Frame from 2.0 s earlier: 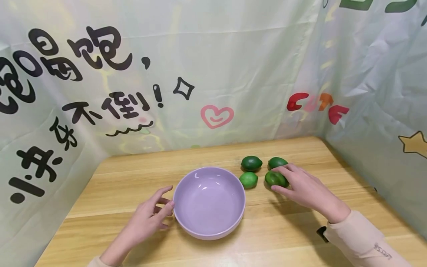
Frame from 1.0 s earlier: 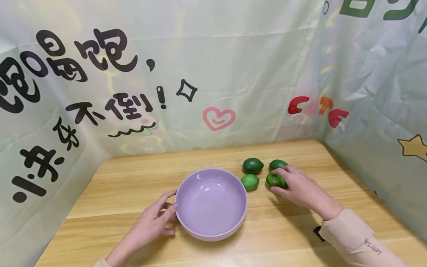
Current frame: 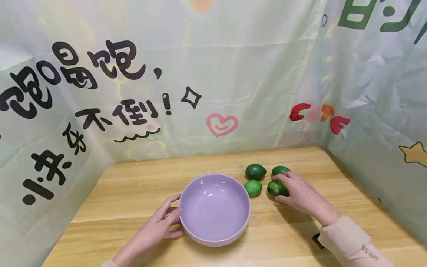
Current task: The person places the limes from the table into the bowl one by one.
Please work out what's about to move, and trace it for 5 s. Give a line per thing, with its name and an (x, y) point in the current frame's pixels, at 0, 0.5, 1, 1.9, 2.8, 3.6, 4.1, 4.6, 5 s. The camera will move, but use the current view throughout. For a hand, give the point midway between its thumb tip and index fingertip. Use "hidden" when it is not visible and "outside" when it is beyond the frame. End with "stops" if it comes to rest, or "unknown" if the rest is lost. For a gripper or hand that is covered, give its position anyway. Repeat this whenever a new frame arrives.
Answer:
large glossy green lime: (278, 188) (278, 189) (278, 189) (276, 186) (270, 183) (262, 180) (254, 181) (246, 183) (243, 184)
right hand: (278, 190) (278, 191) (278, 190) (276, 187) (271, 183) (264, 180) (255, 181) (247, 184) (244, 185)

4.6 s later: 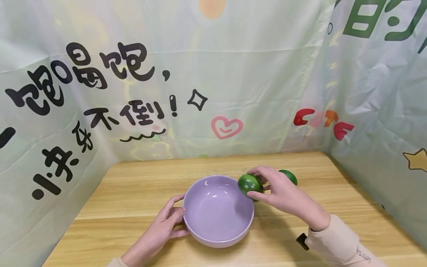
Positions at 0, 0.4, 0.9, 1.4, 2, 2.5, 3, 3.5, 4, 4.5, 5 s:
large glossy green lime: (250, 185) (247, 185) (243, 188) (240, 191) (233, 199) (229, 203) (228, 209) (227, 211) (224, 214) (226, 217) (226, 217)
right hand: (251, 186) (248, 186) (243, 189) (239, 192) (232, 200) (229, 206) (228, 212) (226, 213) (227, 213) (227, 210) (230, 205)

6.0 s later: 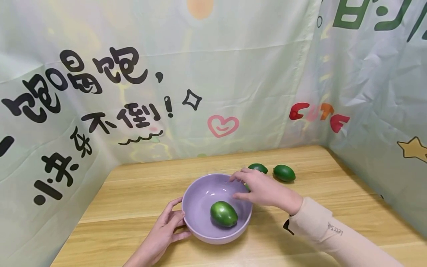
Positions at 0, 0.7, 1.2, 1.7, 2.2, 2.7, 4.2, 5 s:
right hand: (235, 191) (243, 186) (249, 181) (251, 181) (253, 183) (253, 186) (254, 189) (256, 192)

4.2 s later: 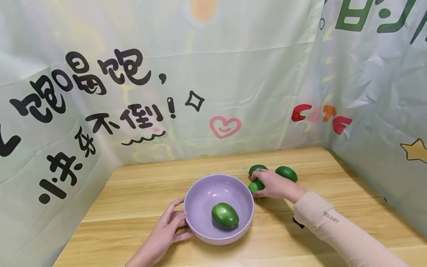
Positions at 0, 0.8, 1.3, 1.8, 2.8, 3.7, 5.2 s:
small bright green lime: (256, 188) (258, 190) (260, 185) (260, 180) (251, 172) (232, 176) (211, 195)
right hand: (255, 190) (258, 193) (260, 189) (260, 183) (252, 174) (233, 181) (212, 200)

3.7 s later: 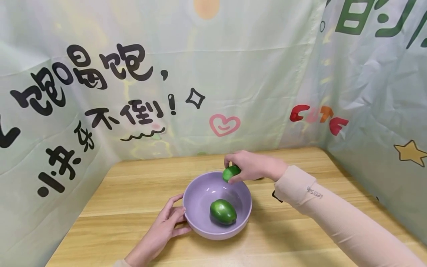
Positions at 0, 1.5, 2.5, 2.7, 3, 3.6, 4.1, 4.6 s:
small bright green lime: (232, 174) (210, 191) (206, 201) (206, 202) (206, 202) (205, 201) (207, 200) (209, 200)
right hand: (232, 178) (211, 196) (204, 203) (205, 203) (205, 204) (204, 205) (205, 203) (207, 200)

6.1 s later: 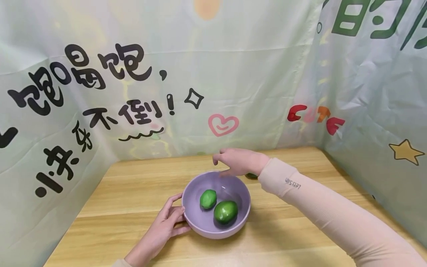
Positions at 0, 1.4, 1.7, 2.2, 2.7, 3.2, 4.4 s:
right hand: (222, 173) (242, 163) (244, 163) (251, 161) (257, 160) (263, 158) (275, 165)

